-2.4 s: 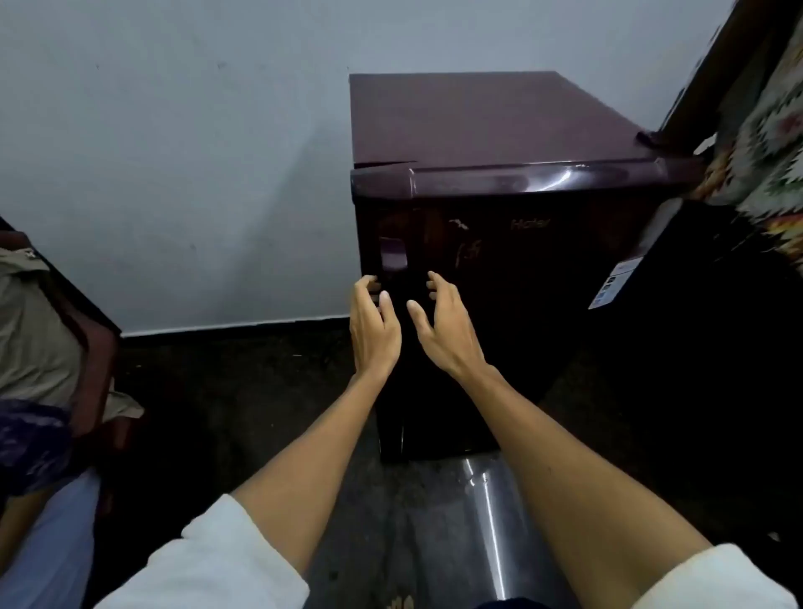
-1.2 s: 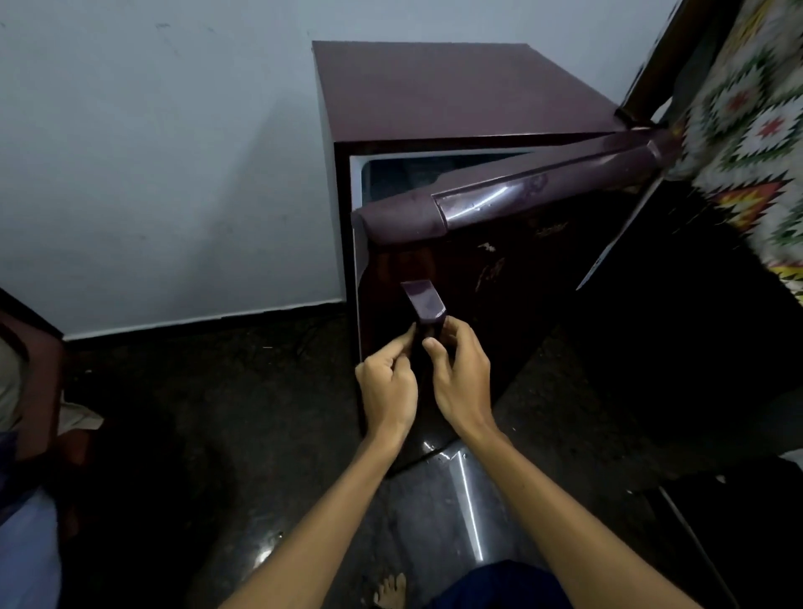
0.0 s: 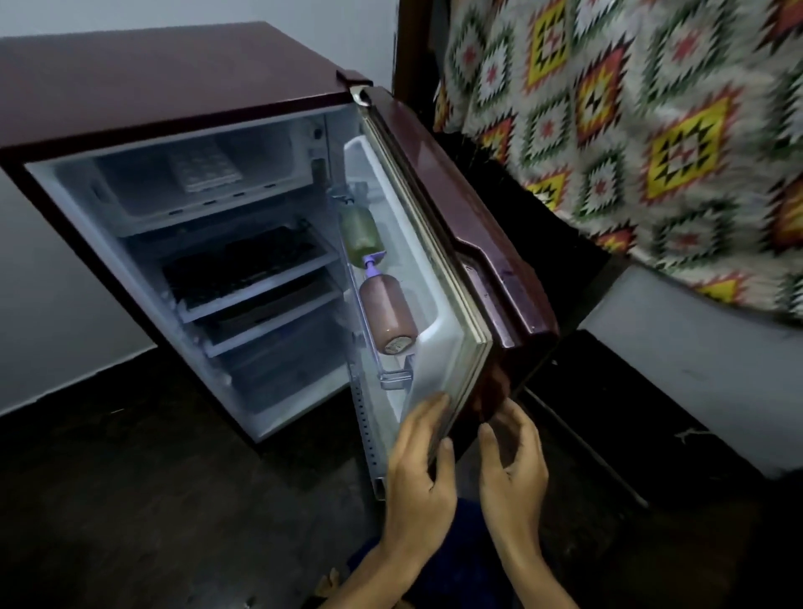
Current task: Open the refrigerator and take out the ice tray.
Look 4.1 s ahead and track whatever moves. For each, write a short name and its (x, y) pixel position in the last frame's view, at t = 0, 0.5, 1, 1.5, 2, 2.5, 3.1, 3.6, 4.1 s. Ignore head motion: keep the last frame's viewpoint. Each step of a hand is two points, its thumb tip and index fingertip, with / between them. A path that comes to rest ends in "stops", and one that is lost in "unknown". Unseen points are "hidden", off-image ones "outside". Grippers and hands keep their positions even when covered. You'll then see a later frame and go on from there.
maroon refrigerator door: (424, 295) (455, 292) (476, 292) stops
white plastic ice tray: (203, 167) (203, 167) (203, 167) (203, 167) (209, 169) (245, 199) (296, 257) (421, 402) outside
left hand: (446, 433)/(452, 395) (464, 417)/(472, 380) (218, 258)/(216, 238) (163, 193)/(184, 190) (179, 193)/(194, 184) (175, 196)/(172, 187) (219, 235)/(237, 232) (352, 334)/(367, 333) (551, 481)/(568, 490)
right hand: (483, 423)/(502, 398) (510, 417)/(540, 400) (274, 259)/(279, 252) (217, 175)/(241, 170) (224, 168)/(248, 168) (295, 214)/(304, 206) (356, 281)/(367, 271) (497, 459)/(518, 440) outside

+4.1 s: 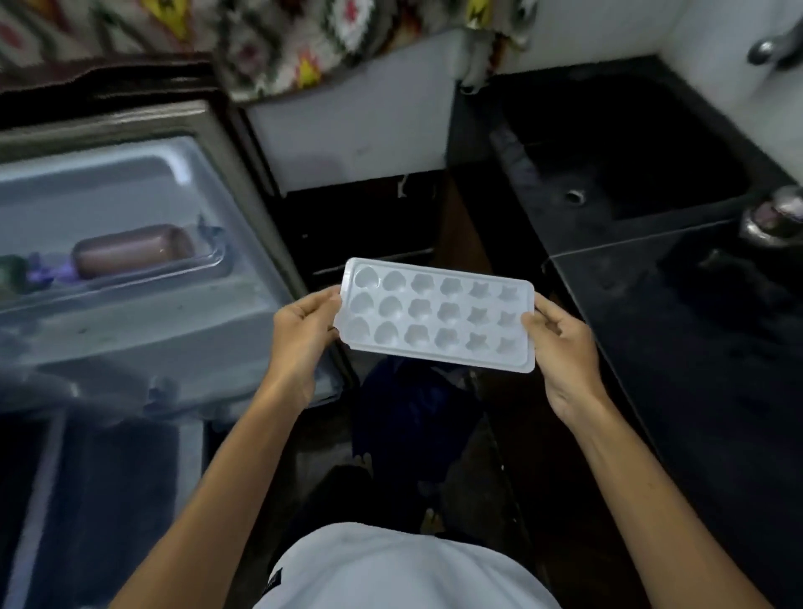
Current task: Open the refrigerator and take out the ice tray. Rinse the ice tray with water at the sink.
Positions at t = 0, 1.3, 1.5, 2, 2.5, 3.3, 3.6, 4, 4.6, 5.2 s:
white plastic ice tray: (435, 315) (654, 88) (654, 96) (675, 95) (669, 93) (665, 77) (663, 75) (660, 76) (648, 73) (650, 64)
chrome tap knob: (762, 53) (762, 53) (762, 53) (762, 53) (763, 49) (762, 43) (762, 40) (761, 37) (763, 21) (763, 21)
left hand: (340, 300)/(352, 292) (585, 74)/(588, 69) (598, 74)/(600, 71) (638, 66)/(638, 69) (642, 58)/(648, 66) (635, 45)/(644, 51) (629, 46)/(639, 49) (624, 45)/(632, 51) (609, 44)/(615, 50) (612, 32)/(619, 38)
right hand: (525, 318)/(518, 288) (714, 140)/(723, 124) (708, 145)/(710, 134) (737, 120)/(744, 125) (777, 36)/(766, 56) (776, 36)/(768, 59) (777, 34)/(772, 58) (777, 41)/(763, 63) (703, 81)/(706, 89) (697, 80)/(703, 77)

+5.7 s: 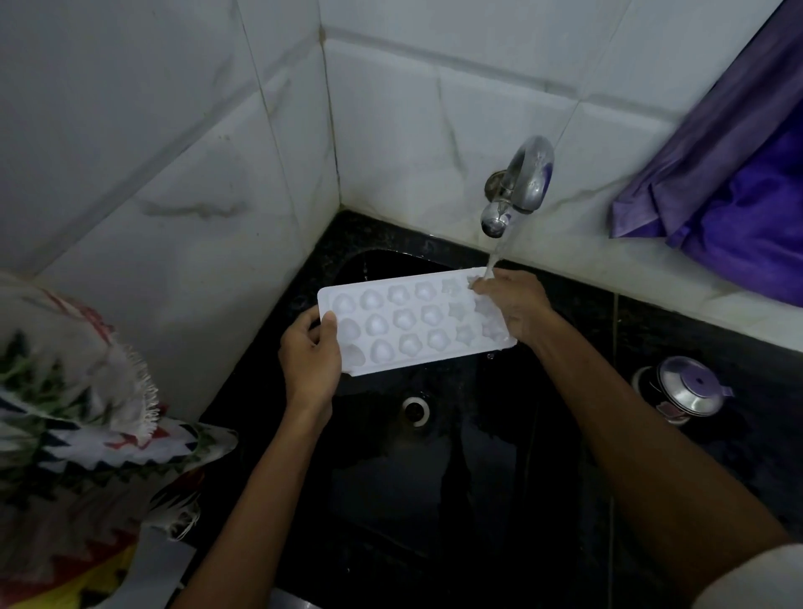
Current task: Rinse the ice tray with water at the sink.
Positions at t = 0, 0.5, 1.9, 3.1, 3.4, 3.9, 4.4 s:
white plastic ice tray: (415, 321) (411, 316) (407, 311) (407, 296) (403, 292) (411, 300) (437, 314)
left hand: (326, 312)/(335, 306) (324, 309)/(333, 303) (329, 320)/(337, 301) (337, 319)/(337, 301) (331, 314)/(333, 296) (340, 319)/(340, 301) (369, 324)/(369, 305)
right hand: (466, 289)/(468, 282) (460, 320)/(472, 304) (469, 310)/(473, 290) (470, 297)/(486, 287) (468, 291)/(478, 278) (476, 302)/(488, 291) (491, 299)/(485, 270)

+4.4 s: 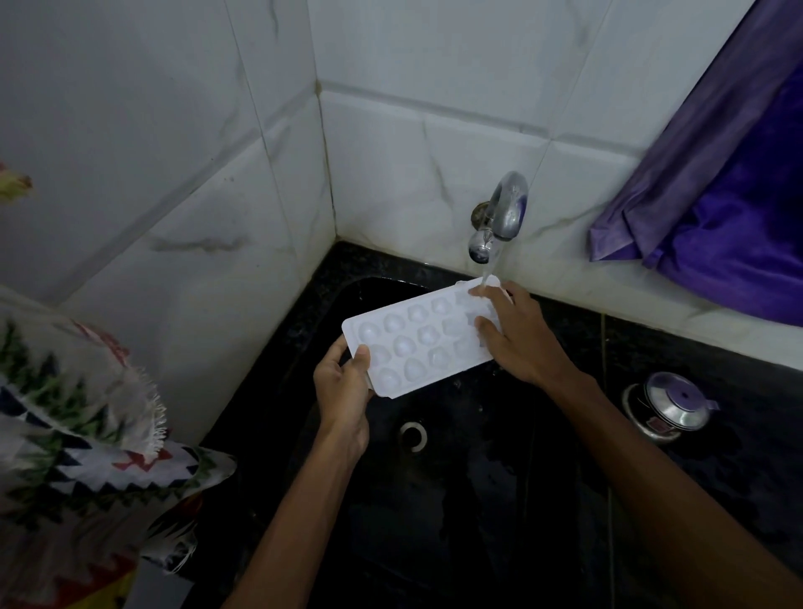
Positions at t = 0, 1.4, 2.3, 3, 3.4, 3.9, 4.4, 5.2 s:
white plastic ice tray: (429, 337) (431, 332) (413, 323) (418, 348) (439, 373) (446, 357) (454, 355) (454, 331)
left hand: (364, 348)/(363, 330) (367, 338)/(366, 320) (347, 330)/(344, 313) (347, 347)/(351, 328) (355, 364)/(364, 343) (358, 352)/(365, 332) (379, 340)/(391, 323) (376, 327)/(387, 316)
right hand: (479, 320)/(473, 294) (457, 345)/(467, 318) (458, 346)/(460, 327) (493, 338)/(488, 348) (512, 383)/(512, 385) (519, 372)/(522, 376) (531, 347)/(525, 350) (470, 323)/(462, 314)

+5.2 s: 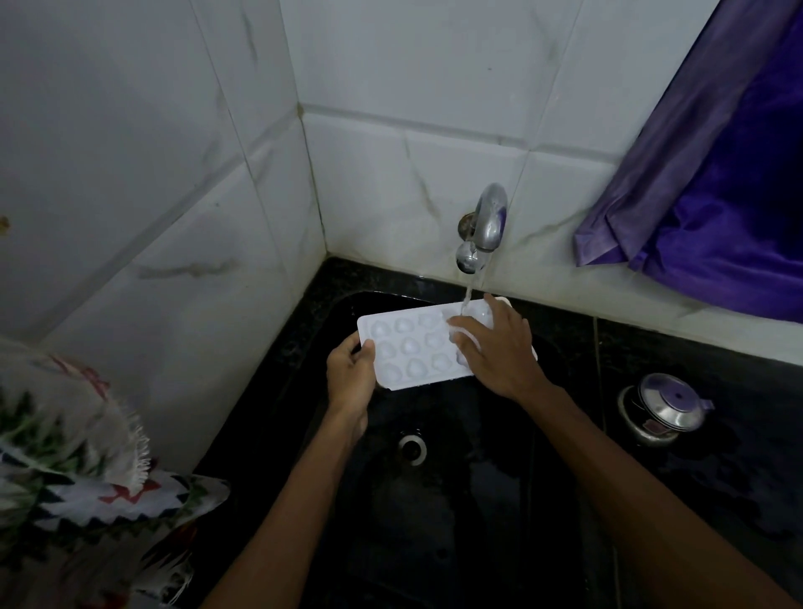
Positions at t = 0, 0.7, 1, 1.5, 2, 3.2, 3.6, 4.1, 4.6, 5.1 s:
white plastic ice tray: (445, 343) (442, 344) (431, 329) (437, 331) (434, 327) (430, 327) (433, 365) (440, 357) (451, 354) (450, 365)
left hand: (368, 343)/(378, 331) (370, 342)/(376, 329) (361, 337)/(369, 325) (370, 335)/(376, 323) (365, 333)/(372, 321) (361, 338)/(365, 323) (357, 361)/(365, 349) (358, 359)/(359, 336) (363, 358)/(369, 341) (374, 353)/(379, 334)
right hand: (461, 334)/(453, 325) (464, 324)/(449, 322) (477, 328)/(460, 327) (463, 326)/(453, 330) (468, 330)/(451, 328) (478, 329)/(465, 328) (497, 356)/(491, 356) (504, 361)/(512, 355) (512, 359)/(522, 355) (517, 358)/(520, 352)

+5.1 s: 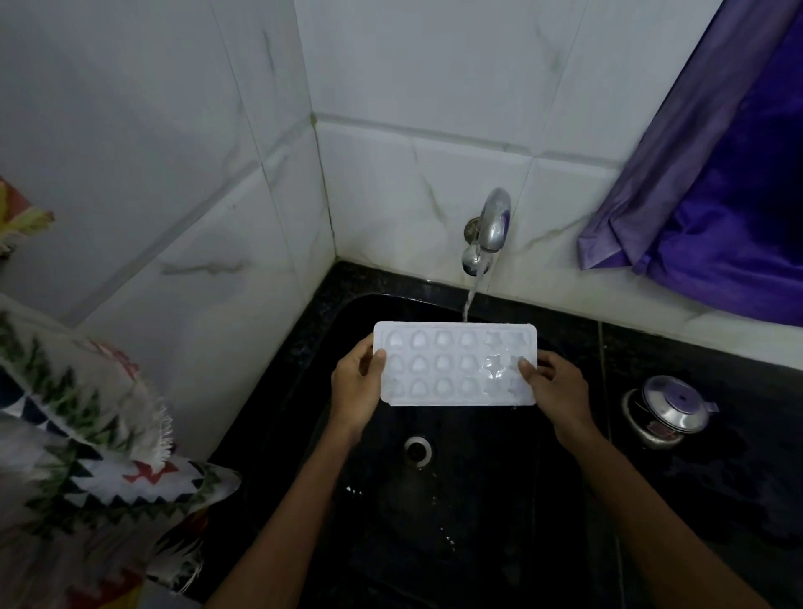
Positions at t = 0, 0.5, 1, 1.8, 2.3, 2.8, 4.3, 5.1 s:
white plastic ice tray: (455, 364) (471, 343) (475, 346) (479, 342) (476, 329) (475, 330) (441, 367) (447, 368)
left hand: (381, 351)/(386, 333) (395, 338)/(408, 330) (396, 334)/(409, 326) (401, 326)/(409, 320) (397, 321)/(405, 315) (398, 324)/(404, 319) (366, 358)/(372, 351) (363, 369)/(369, 360)
right hand: (521, 359)/(525, 354) (511, 337)/(519, 317) (467, 336)/(456, 323) (476, 330)/(457, 322) (473, 333)/(459, 333) (473, 327)/(459, 337) (507, 356)/(521, 355) (526, 387)/(525, 385)

